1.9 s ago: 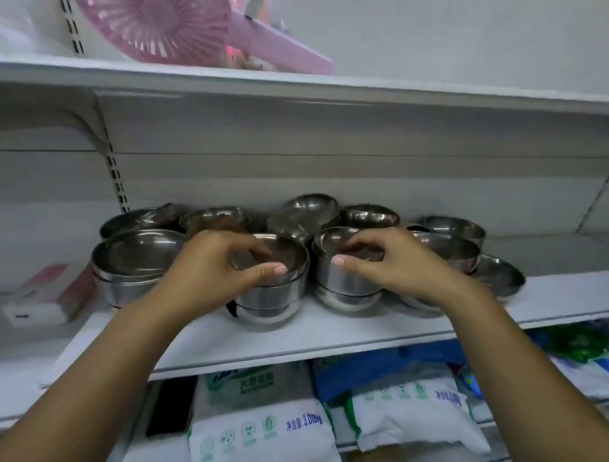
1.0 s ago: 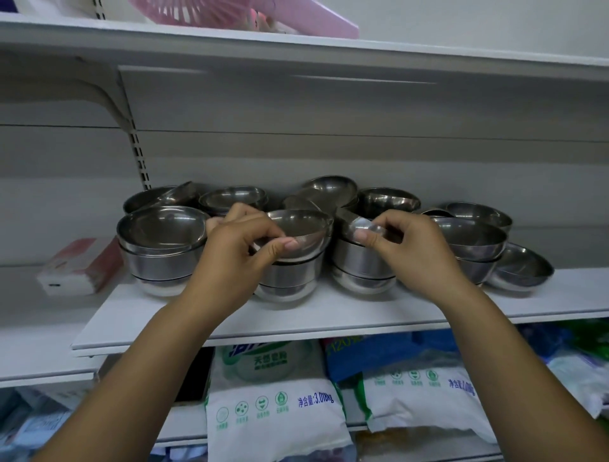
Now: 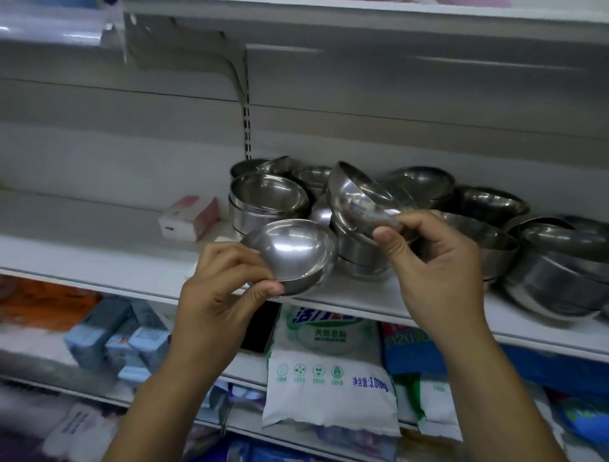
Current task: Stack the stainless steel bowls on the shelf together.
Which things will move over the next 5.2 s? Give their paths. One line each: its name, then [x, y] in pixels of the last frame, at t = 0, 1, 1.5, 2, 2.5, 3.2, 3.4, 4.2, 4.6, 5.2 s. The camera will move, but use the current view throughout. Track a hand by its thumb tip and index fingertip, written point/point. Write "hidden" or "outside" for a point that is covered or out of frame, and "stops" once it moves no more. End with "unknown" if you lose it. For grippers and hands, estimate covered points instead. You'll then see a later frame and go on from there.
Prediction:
small stainless steel bowl: [289, 255] [281, 294] [287, 299] [285, 297] [223, 294] [198, 279] [197, 278] [197, 285] [199, 286] [193, 271]
small stainless steel bowl: [366, 202] [284, 261] [290, 261] [288, 261] [225, 257] [197, 247] [197, 246] [195, 268] [197, 269] [191, 256]
small stainless steel bowl: [269, 193] [269, 193] [269, 193] [269, 193] [269, 193] [254, 192] [253, 190] [192, 234] [193, 236] [186, 227]
left hand: [283, 279]/[278, 281] [274, 298]/[244, 249] [264, 285]/[251, 245] [286, 297]/[251, 239] [248, 297]/[186, 234] [218, 285]/[164, 225] [216, 286]/[166, 226] [207, 276]/[180, 227] [214, 272]/[177, 217] [208, 258]/[167, 210]
right hand: [378, 231]/[378, 227] [298, 298]/[298, 289] [323, 294]/[335, 263] [319, 292]/[323, 277] [278, 275]/[268, 267] [251, 202]/[265, 222] [259, 195]/[265, 212] [217, 246]/[220, 250] [224, 250]/[222, 243] [254, 178]/[262, 172]

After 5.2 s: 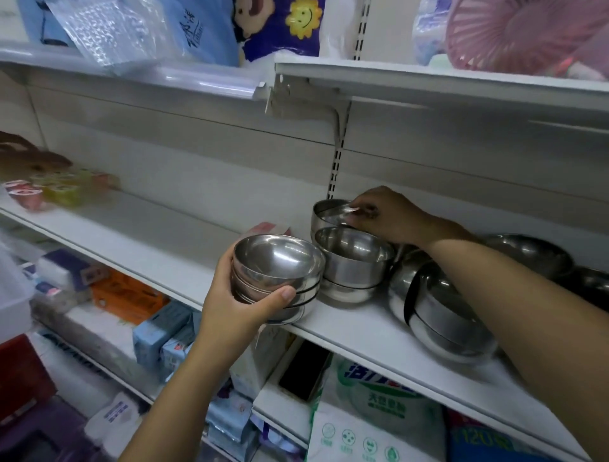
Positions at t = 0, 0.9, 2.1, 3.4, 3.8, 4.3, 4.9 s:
small stainless steel bowl: [276, 309] [275, 310] [278, 314] [288, 328] [304, 343] [312, 349] [317, 351]
small stainless steel bowl: [277, 292] [276, 294] [277, 298] [288, 308] [303, 321] [312, 328] [316, 330]
small stainless steel bowl: [278, 263] [278, 263] [278, 274] [289, 288] [304, 300] [313, 306] [317, 309]
small stainless steel bowl: [344, 212] [343, 211] [283, 232] [290, 255] [303, 264] [313, 269] [315, 270]
small stainless steel bowl: [407, 284] [407, 284] [407, 284] hidden [421, 287] [419, 284] [427, 275]
left hand: [292, 298]/[264, 243] [292, 297]/[257, 240] [288, 296]/[258, 241] [304, 295]/[265, 242] [324, 312]/[277, 247] [333, 317]/[286, 252] [337, 320]/[288, 253]
right hand: [340, 221]/[346, 215] [347, 212]/[354, 215] [313, 248]/[314, 250] [347, 279]/[342, 253] [391, 283]/[402, 235] [395, 276]/[408, 255] [405, 267]/[427, 240]

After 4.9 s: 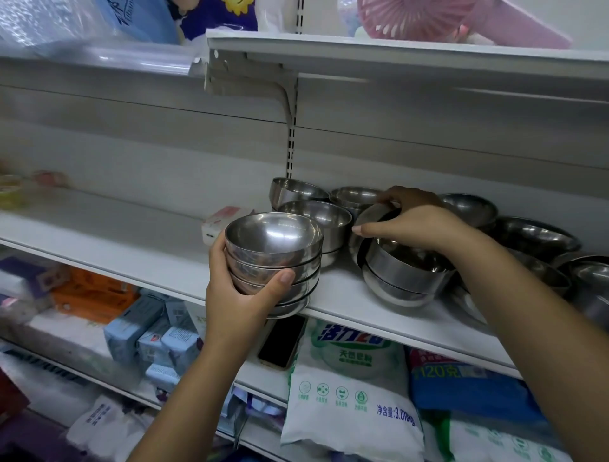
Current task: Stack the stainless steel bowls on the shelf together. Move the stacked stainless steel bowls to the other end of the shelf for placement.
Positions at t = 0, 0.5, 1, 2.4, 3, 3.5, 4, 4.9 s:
small stainless steel bowl: [276, 306] [278, 306] [279, 308] [273, 313] [290, 299] [509, 331] outside hidden
small stainless steel bowl: [274, 288] [276, 289] [277, 292] [273, 298] [291, 279] [519, 306] outside hidden
small stainless steel bowl: [274, 270] [275, 271] [276, 274] [273, 278] [292, 254] [530, 276] outside hidden
small stainless steel bowl: [273, 239] [276, 240] [276, 258] [274, 257] [294, 229] [543, 245] outside hidden
small stainless steel bowl: [371, 231] [383, 192] [280, 208] [276, 226] [296, 198] [526, 203] outside hidden
left hand: [290, 275]/[244, 223] [292, 278]/[247, 223] [294, 278]/[245, 218] [271, 242]/[243, 190] [294, 223]/[264, 163] [549, 259]/[510, 153] outside unknown
right hand: [354, 228]/[374, 203] [377, 175]/[398, 162] [311, 141]/[324, 191] [293, 302]/[317, 247] [288, 306]/[335, 220] [524, 345]/[604, 251] unknown

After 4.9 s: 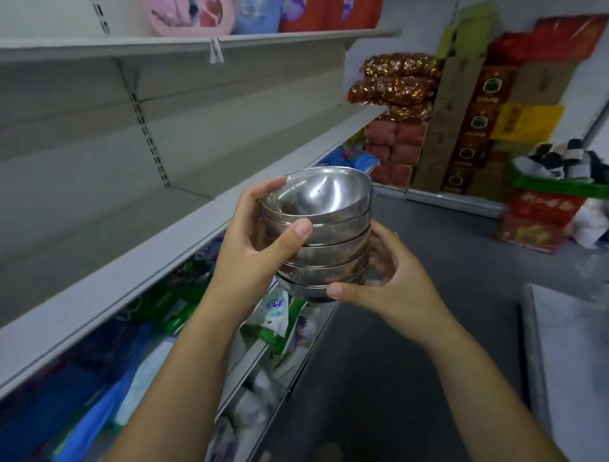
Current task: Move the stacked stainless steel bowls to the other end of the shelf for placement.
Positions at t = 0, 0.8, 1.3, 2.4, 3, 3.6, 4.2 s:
small stainless steel bowl: [319, 291] [355, 155] [380, 128] [355, 103] [354, 103] [348, 104] [347, 105]
small stainless steel bowl: [319, 273] [355, 148] [379, 124] [354, 100] [352, 100] [346, 101] [346, 101]
small stainless steel bowl: [318, 253] [355, 140] [378, 118] [353, 96] [351, 96] [345, 97] [345, 96]
small stainless steel bowl: [318, 231] [356, 131] [377, 111] [352, 91] [350, 92] [343, 93] [343, 92]
small stainless steel bowl: [317, 195] [356, 114] [376, 98] [350, 82] [347, 83] [341, 84] [341, 84]
left hand: [306, 221]/[287, 184] [353, 119]/[343, 108] [378, 102]/[367, 94] [354, 87]/[342, 86] [354, 90]/[342, 87] [349, 90]/[335, 87] [348, 89]/[338, 86]
right hand: [334, 295]/[349, 220] [361, 162]/[368, 135] [383, 131]/[384, 111] [358, 106]/[354, 94] [355, 105]/[351, 93] [349, 105]/[345, 95] [348, 105]/[344, 95]

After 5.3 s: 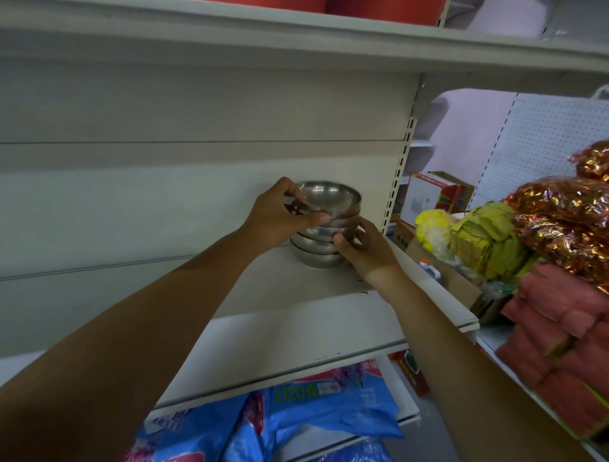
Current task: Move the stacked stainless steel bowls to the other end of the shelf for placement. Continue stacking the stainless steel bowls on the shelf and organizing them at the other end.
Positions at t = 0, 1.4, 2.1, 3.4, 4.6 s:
right hand: [327, 235]/[338, 219] outside unknown

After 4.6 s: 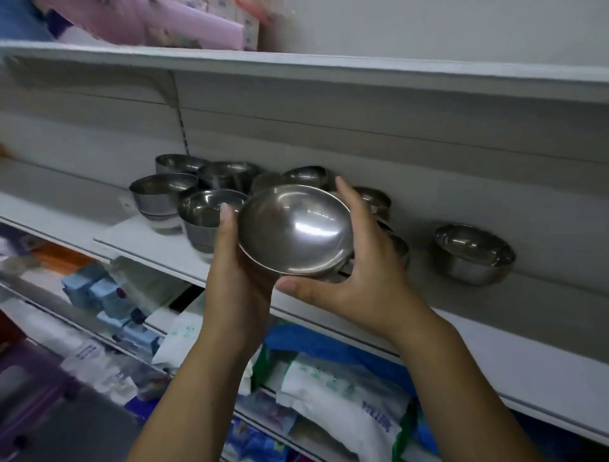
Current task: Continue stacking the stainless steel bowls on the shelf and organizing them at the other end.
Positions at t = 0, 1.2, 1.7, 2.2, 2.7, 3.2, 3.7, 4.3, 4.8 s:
small stainless steel bowl: [296, 231] [276, 256] [275, 279] [263, 312] [313, 362] [432, 389] [444, 384] [370, 380] [348, 364]
small stainless steel bowl: hidden [345, 246] [330, 230] [274, 275] [321, 314] [426, 337] [432, 335] [358, 330] [337, 319]
left hand: [229, 208]/[284, 204] [239, 213]/[278, 222] [237, 232]/[279, 240] [228, 237]/[297, 264] [268, 284]/[327, 292] [375, 306]/[423, 312] [388, 313]/[426, 313] [308, 315]/[349, 308] [285, 302]/[327, 295]
right hand: [281, 291]/[338, 173] [333, 251]/[336, 251] [341, 251]/[340, 245] [276, 321]/[274, 310] [387, 303]/[380, 277] [464, 272]/[488, 245] [459, 269]/[479, 243] [386, 210]/[381, 224] [369, 213]/[365, 225]

